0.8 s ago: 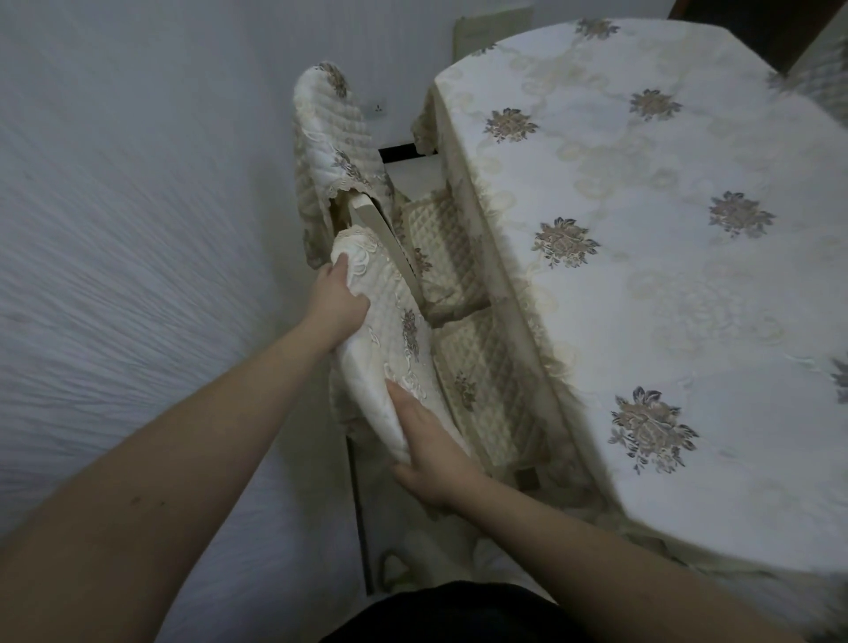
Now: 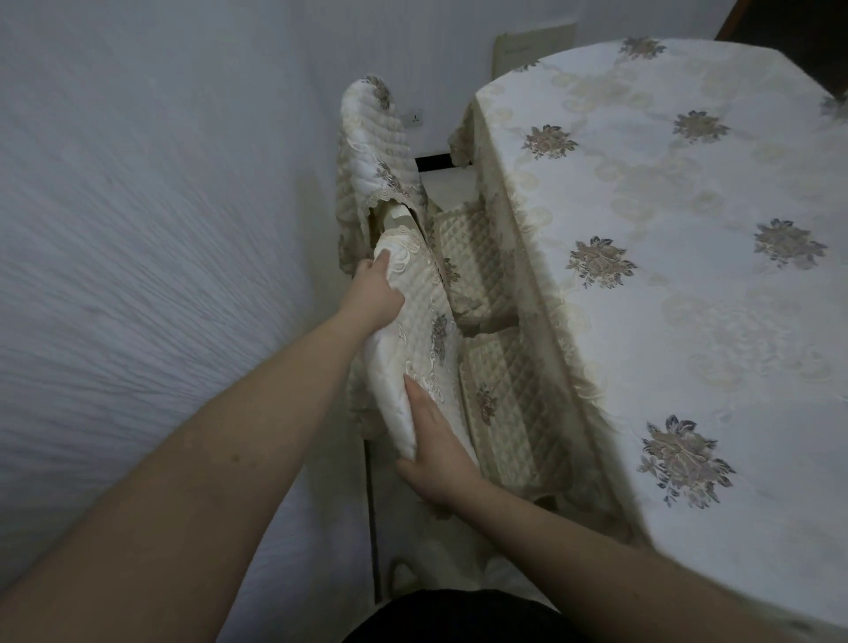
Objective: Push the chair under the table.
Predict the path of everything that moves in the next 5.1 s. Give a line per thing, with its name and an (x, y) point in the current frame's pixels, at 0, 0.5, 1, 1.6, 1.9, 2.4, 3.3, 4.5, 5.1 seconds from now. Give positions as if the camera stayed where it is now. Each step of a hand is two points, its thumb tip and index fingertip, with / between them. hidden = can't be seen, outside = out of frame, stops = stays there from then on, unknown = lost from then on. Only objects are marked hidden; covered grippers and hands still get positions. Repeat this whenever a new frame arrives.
left hand: (396, 290)/(380, 248) (397, 290)/(368, 251) (399, 292)/(374, 257) (387, 284)/(375, 270) (410, 355)/(384, 313) (496, 482)/(481, 431) outside outside outside
right hand: (398, 456)/(411, 376) (397, 451)/(410, 375) (405, 461)/(415, 379) (484, 440)/(490, 382) (523, 454)/(524, 397) (646, 558)/(673, 495) unknown

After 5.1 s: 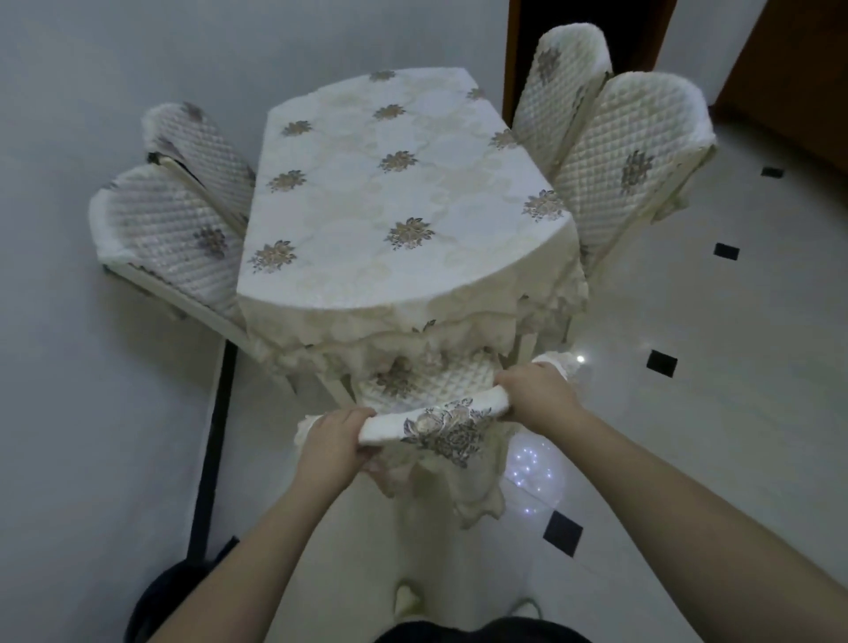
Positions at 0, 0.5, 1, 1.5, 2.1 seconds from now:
left hand: (377, 463)/(375, 426) (368, 472)/(363, 439) (358, 457)/(354, 426) (367, 453)/(358, 428) (371, 474)/(346, 417)
right hand: (494, 411)/(498, 389) (488, 431)/(497, 401) (481, 426)/(483, 396) (490, 417)/(486, 386) (507, 434)/(501, 380)

